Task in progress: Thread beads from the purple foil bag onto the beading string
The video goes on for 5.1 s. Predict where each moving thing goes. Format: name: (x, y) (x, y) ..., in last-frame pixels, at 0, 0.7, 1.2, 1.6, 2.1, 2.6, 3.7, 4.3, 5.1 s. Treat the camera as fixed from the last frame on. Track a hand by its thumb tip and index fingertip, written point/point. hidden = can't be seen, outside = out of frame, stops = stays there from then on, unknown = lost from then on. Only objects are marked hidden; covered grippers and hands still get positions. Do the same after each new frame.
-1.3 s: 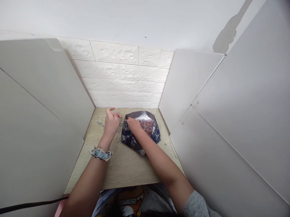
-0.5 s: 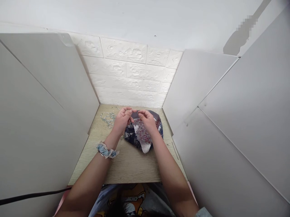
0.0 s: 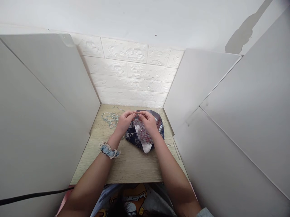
left hand: (135, 115)/(136, 117) (136, 116)/(136, 117) (137, 117)/(137, 118) (138, 117)/(138, 118) (137, 117)/(138, 117) (137, 117)/(138, 118) (140, 117)/(140, 120) (139, 117)/(138, 120) (136, 115)/(136, 117)
right hand: (140, 115)/(137, 114) (141, 116)/(137, 115) (141, 116)/(138, 115) (142, 116)/(137, 115) (141, 116)/(137, 115) (141, 116)/(137, 115) (141, 118)/(139, 119) (141, 117)/(139, 119) (138, 124)/(138, 126)

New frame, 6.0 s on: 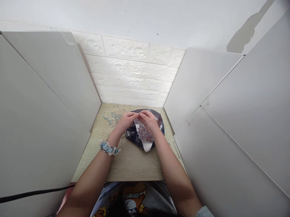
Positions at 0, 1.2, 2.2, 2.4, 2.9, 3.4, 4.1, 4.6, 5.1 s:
thin clear beading string: (138, 114) (137, 115) (130, 109) (131, 109) (131, 110) (137, 117) hidden hidden hidden
left hand: (139, 114)/(141, 117) (139, 114)/(138, 120) (129, 107)/(130, 111) (129, 108)/(131, 111) (129, 108)/(131, 111) (135, 118)/(133, 123) (126, 116)/(125, 121) stops
right hand: (141, 114)/(142, 114) (139, 117)/(138, 118) (140, 120)/(138, 121) (137, 124)/(133, 122) (141, 121)/(137, 119) (135, 128)/(133, 121) (144, 125)/(142, 119) (142, 126)/(138, 124) (143, 126)/(141, 129)

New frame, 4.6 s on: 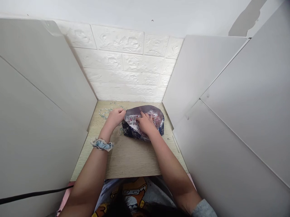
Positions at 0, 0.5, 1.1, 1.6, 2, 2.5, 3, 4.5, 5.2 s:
left hand: (124, 113)/(123, 118) (124, 113)/(123, 118) (124, 113)/(124, 118) (124, 114)/(123, 118) (124, 114)/(122, 118) (124, 114)/(122, 118) (124, 114)/(123, 118) (128, 112)/(125, 118) (132, 111)/(130, 118)
right hand: (141, 122)/(137, 120) (141, 123)/(140, 125) (146, 121)/(140, 120) (153, 114)/(148, 114) (153, 121)/(152, 119) (152, 119)/(147, 117) (154, 118)/(152, 113) (150, 116)/(146, 116) (146, 117)/(144, 120)

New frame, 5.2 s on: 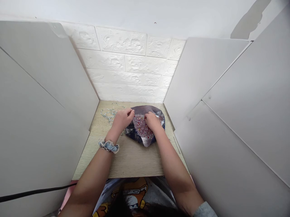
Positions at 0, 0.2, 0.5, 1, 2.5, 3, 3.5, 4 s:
left hand: (134, 111)/(131, 118) (134, 112)/(132, 118) (134, 112)/(132, 118) (134, 112)/(132, 118) (138, 114)/(140, 115) (137, 112)/(138, 114) (137, 112)/(138, 113) (139, 112)/(141, 114)
right hand: (147, 118)/(146, 120) (147, 118)/(146, 120) (147, 118)/(146, 120) (148, 118)/(146, 120) (147, 117)/(145, 119) (146, 118)/(145, 120) (145, 114)/(144, 116) (140, 112)/(139, 113)

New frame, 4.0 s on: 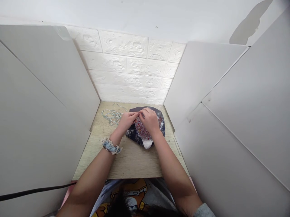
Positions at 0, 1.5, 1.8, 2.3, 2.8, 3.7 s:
left hand: (139, 113)/(142, 115) (139, 115)/(141, 118) (139, 115)/(139, 120) (138, 116)/(137, 122) (140, 115)/(141, 119) (141, 115)/(141, 119)

